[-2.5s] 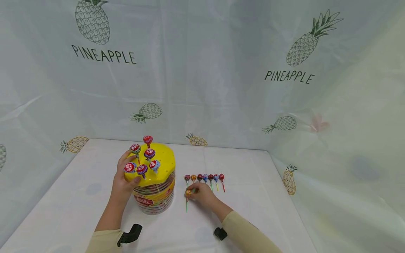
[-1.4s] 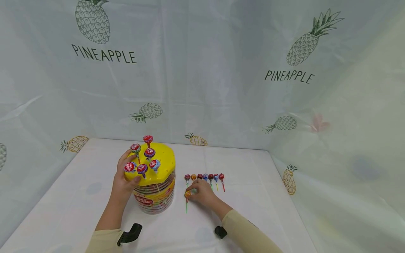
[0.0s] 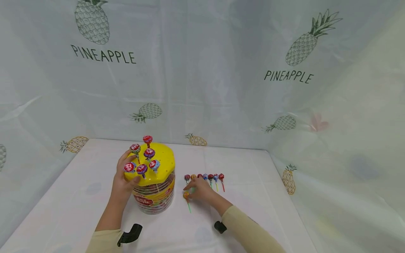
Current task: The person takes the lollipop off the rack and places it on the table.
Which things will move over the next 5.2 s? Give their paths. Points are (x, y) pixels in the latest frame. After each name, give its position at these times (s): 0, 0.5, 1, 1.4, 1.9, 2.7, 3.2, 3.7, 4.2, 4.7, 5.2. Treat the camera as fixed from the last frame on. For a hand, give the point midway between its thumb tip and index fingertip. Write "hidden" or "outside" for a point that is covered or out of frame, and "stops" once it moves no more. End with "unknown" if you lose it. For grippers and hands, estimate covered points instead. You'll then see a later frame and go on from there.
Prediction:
blue lollipop with yellow stick: (154, 166) (154, 166) (154, 166) (154, 166) (154, 166) (156, 165) (175, 167) (182, 176) (189, 183) (194, 187) (195, 195)
right hand: (185, 197) (186, 198) (186, 182) (177, 166) (161, 167) (156, 165) (174, 168) (183, 176) (189, 183) (193, 192) (193, 198)

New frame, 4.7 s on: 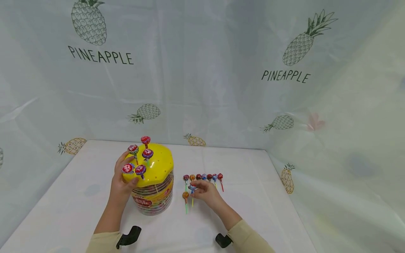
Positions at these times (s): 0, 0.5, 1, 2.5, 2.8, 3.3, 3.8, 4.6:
blue lollipop with yellow stick: (192, 188) (193, 195) stops
left hand: (136, 165) (136, 165) (136, 165) (137, 165) (137, 168) (138, 172) stops
right hand: (191, 193) (191, 198) (190, 201) (190, 199) (191, 198) (191, 197) (189, 179) (164, 162)

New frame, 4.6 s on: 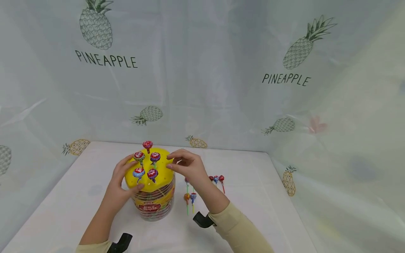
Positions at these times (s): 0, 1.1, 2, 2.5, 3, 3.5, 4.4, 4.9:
purple lollipop with green stick: (155, 157) (153, 157) (183, 163) (198, 173) (202, 187) (202, 194) stops
right hand: (167, 163) (153, 157) (181, 165) (195, 175) (202, 188) (202, 197) (197, 201) (200, 199)

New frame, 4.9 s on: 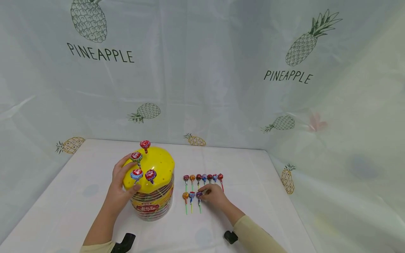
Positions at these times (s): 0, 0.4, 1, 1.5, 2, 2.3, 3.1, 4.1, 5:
red lollipop with yellow stick: (146, 145) (146, 145) (146, 145) (146, 145) (146, 145) (146, 145) (146, 145) (150, 148) (195, 159)
right hand: (198, 198) (198, 198) (198, 198) (199, 194) (199, 172) (187, 164) (157, 151) (149, 147) (194, 158)

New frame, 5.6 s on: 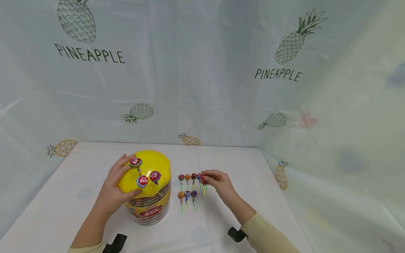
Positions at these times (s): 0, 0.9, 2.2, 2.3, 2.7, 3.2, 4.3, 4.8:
red lollipop with yellow stick: (203, 180) (203, 191) (201, 194) stops
purple lollipop with yellow stick: (155, 177) (155, 177) (155, 177) (155, 177) (155, 177) (155, 177) (159, 177) (163, 170)
right hand: (203, 177) (201, 194) (199, 195) (200, 192) (203, 175) (191, 166) (157, 178) (163, 173)

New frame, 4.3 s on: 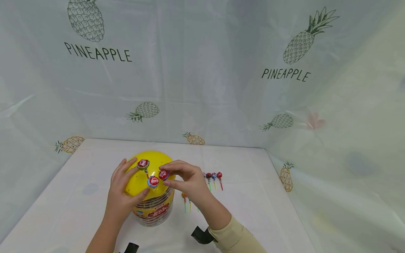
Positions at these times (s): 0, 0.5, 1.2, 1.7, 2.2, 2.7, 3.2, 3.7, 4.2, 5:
purple lollipop with yellow stick: (164, 176) (168, 169) (205, 180) (212, 186) (216, 192) (213, 194) stops
right hand: (162, 176) (168, 172) (206, 181) (214, 186) (217, 194) (213, 197) (212, 196) (212, 196) (214, 183) (177, 159)

